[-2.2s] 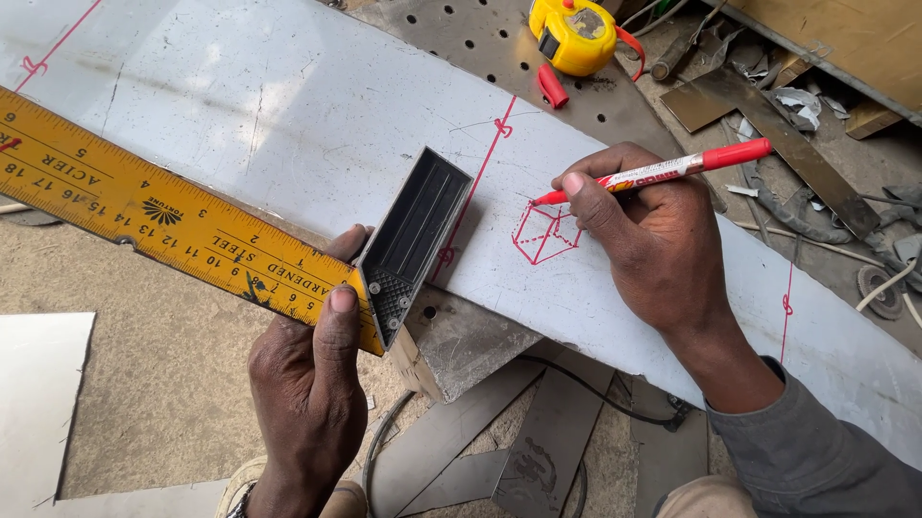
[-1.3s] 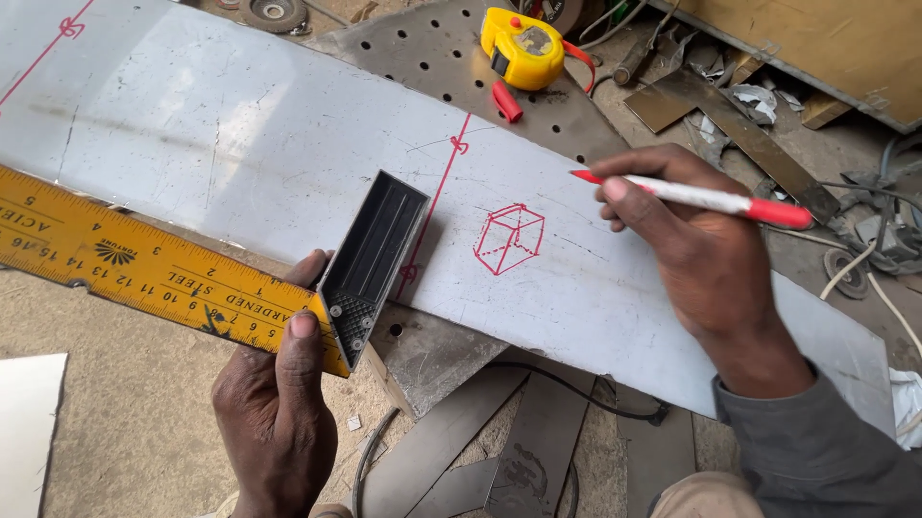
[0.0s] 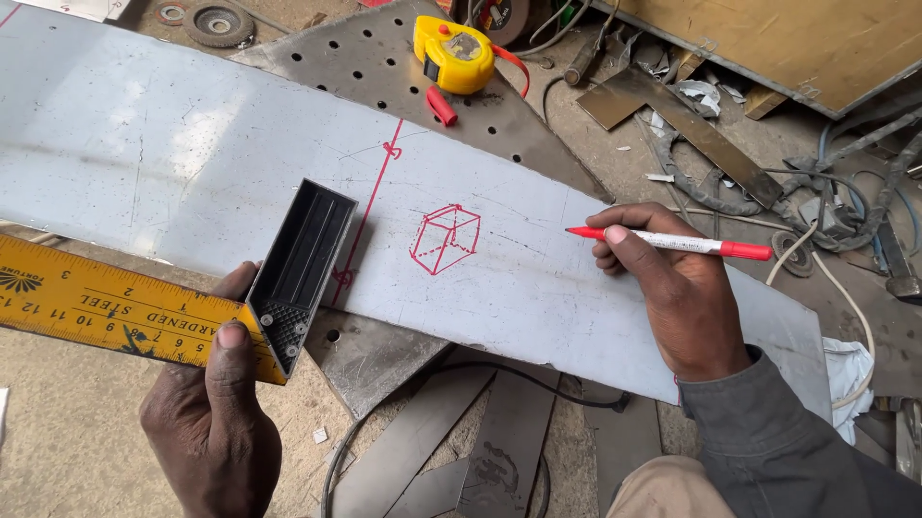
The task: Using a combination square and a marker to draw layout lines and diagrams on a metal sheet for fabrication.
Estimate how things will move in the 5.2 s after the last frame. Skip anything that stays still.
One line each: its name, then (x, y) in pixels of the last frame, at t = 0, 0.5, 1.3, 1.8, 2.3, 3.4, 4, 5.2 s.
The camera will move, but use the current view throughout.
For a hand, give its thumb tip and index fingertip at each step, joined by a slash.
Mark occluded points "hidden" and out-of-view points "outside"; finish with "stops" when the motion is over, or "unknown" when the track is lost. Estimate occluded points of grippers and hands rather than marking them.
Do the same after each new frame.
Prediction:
red and white marker: (670, 242) (659, 255) (650, 278) (682, 266) (682, 248) (759, 301) (735, 286) (737, 273)
right hand: (612, 231)/(591, 231) (595, 242)/(584, 246) (583, 269)/(573, 280) (619, 273)/(609, 288) (625, 245)/(609, 253) (694, 276)/(676, 278) (675, 271)/(657, 275) (673, 262)/(662, 273)

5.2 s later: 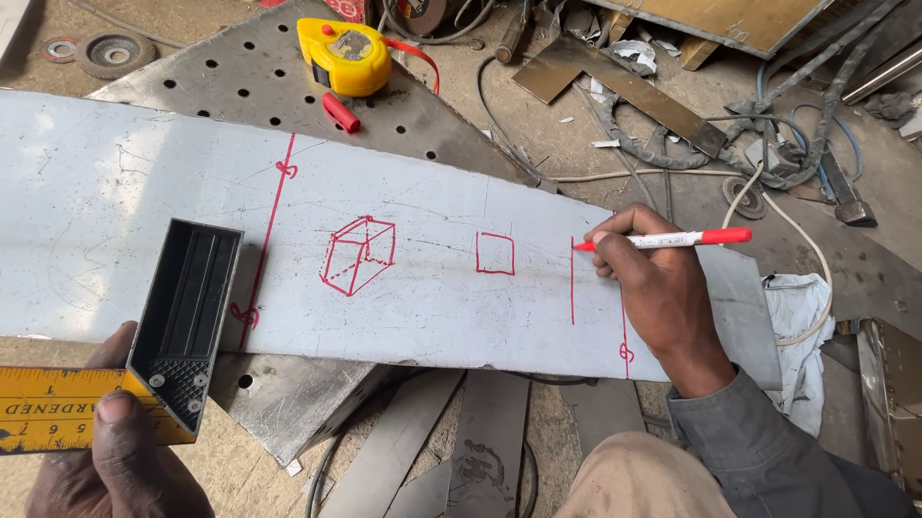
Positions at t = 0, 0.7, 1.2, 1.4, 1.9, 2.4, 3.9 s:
yellow try square with black handle: (55, 410) (54, 408) (57, 409) (57, 409) (54, 410) (59, 411) (109, 385)
red and white marker: (663, 240) (663, 237) (654, 237) (656, 237) (664, 246) (670, 271) (689, 297)
right hand: (601, 239)/(594, 251) (603, 234)/(594, 238) (591, 230)/(585, 239) (599, 234)/(589, 237) (604, 245)/(594, 254) (609, 274)/(596, 290) (614, 289)/(609, 288)

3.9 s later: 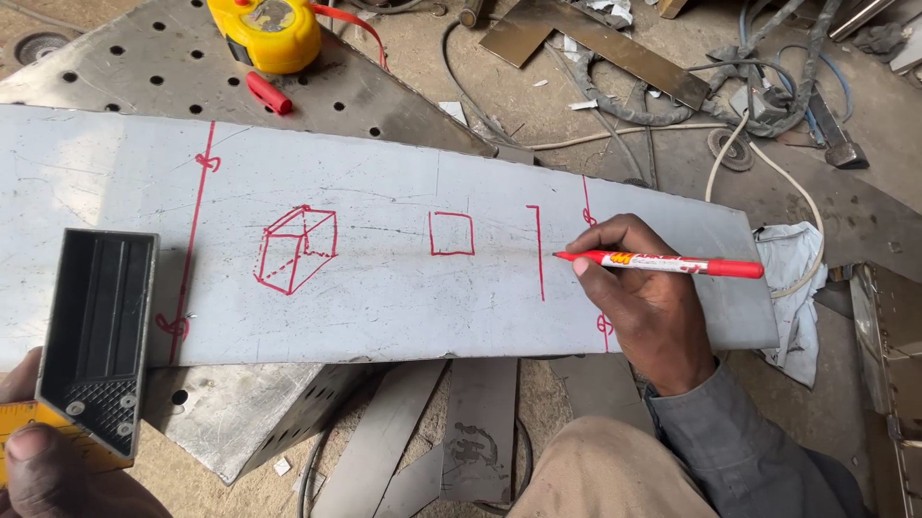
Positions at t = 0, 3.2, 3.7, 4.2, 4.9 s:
red and white marker: (658, 263) (668, 268) (661, 265) (665, 261) (679, 261)
right hand: (579, 261)/(575, 260) (598, 263)/(589, 255) (592, 265)/(581, 261) (592, 262)/(583, 267) (602, 261)/(592, 263)

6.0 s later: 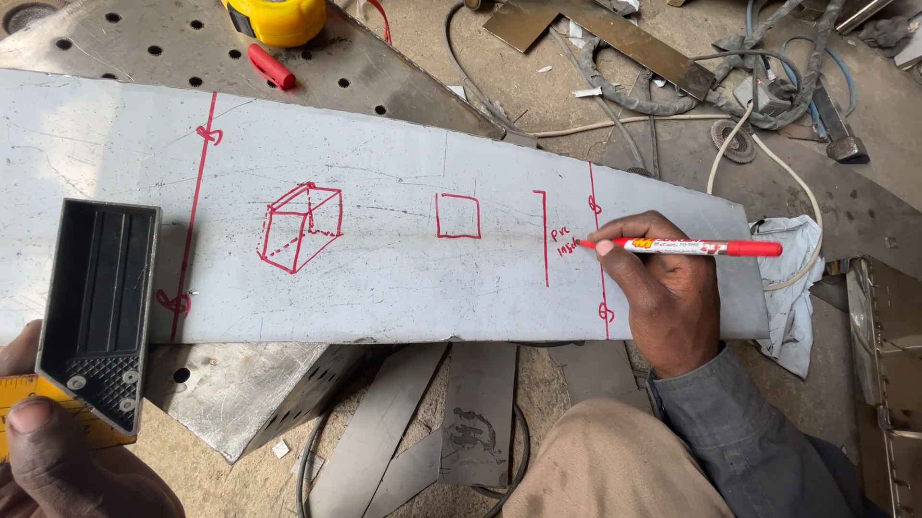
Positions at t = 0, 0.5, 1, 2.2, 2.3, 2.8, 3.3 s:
yellow try square with black handle: (14, 391) outside hidden outside outside outside outside
red and white marker: (680, 246) (703, 258) (764, 299) (592, 328) (590, 326) (632, 204) (579, 143)
long metal sheet: (92, 186) (92, 186) (92, 186) (92, 186) (92, 186) (92, 186) (82, 215)
right hand: (607, 245)/(596, 248) (655, 216)/(637, 203) (705, 262)/(697, 262) (554, 359)/(579, 321) (543, 366)/(575, 316) (568, 220)/(618, 184) (521, 192)/(565, 149)

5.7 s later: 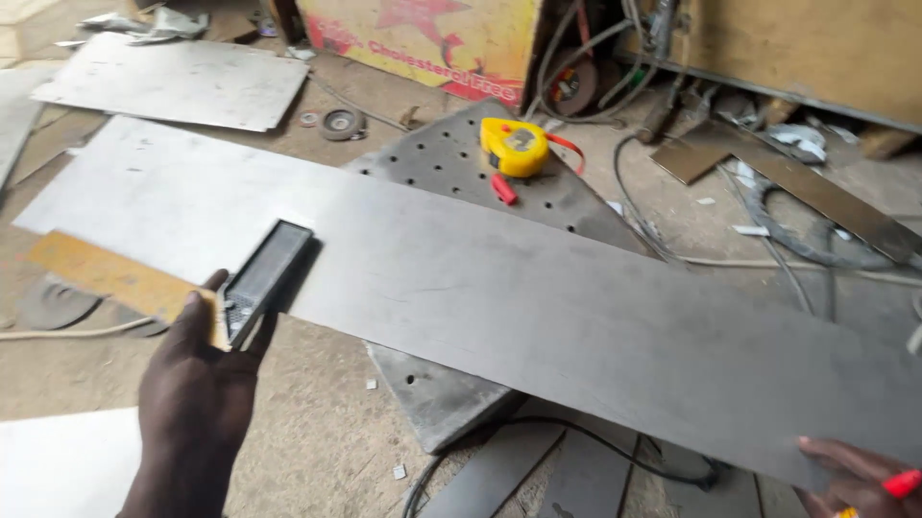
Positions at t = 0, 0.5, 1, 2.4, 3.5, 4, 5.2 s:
yellow try square with black handle: (166, 298) (127, 291) outside (37, 282) (19, 297) (19, 297) (8, 316)
red and white marker: (902, 485) (667, 334) (414, 171) (99, 77) (135, 95) stops
long metal sheet: (418, 276) (397, 257) (375, 238) stops
left hand: (198, 295)/(220, 278) (151, 294)/(185, 270) (28, 329)/(32, 307) (35, 256)/(75, 229) (28, 278)/(49, 257) (31, 279)/(51, 258) (19, 299)/(35, 274)

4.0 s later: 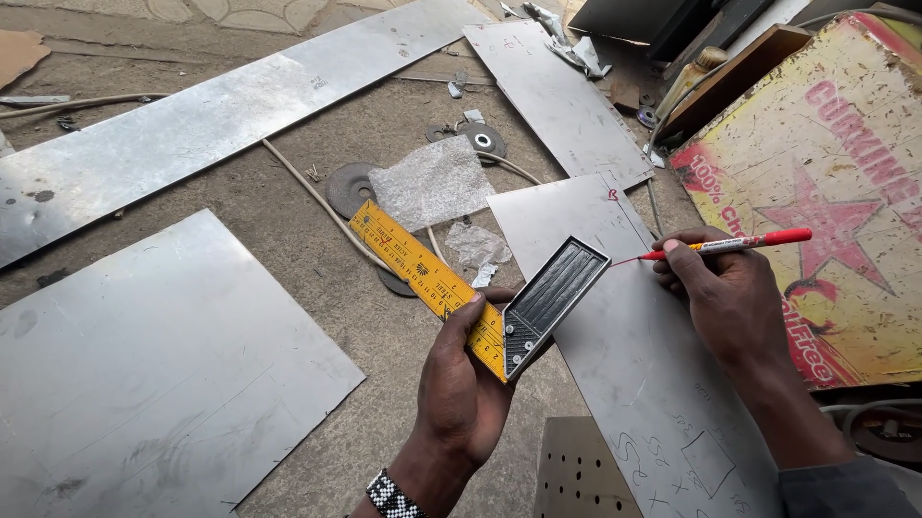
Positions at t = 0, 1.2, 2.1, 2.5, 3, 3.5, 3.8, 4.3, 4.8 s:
yellow try square with black handle: (454, 302) (440, 318) (444, 314) (448, 321) (462, 328) stops
red and white marker: (725, 246) (747, 258) (733, 260) (714, 272) (743, 266) (742, 263) (728, 271) (706, 266) (704, 266)
left hand: (479, 298)/(510, 297) (462, 313)/(492, 304) (467, 310)/(497, 305) (469, 313)/(504, 293) (485, 324)/(522, 300) stops
right hand: (673, 243)/(654, 253) (677, 259)/(656, 253) (679, 244)/(697, 250) (675, 259)/(662, 244) (699, 248)/(678, 242) (695, 248)/(669, 251) (671, 266)/(659, 267) (646, 261)/(646, 259) (655, 258)/(645, 251)

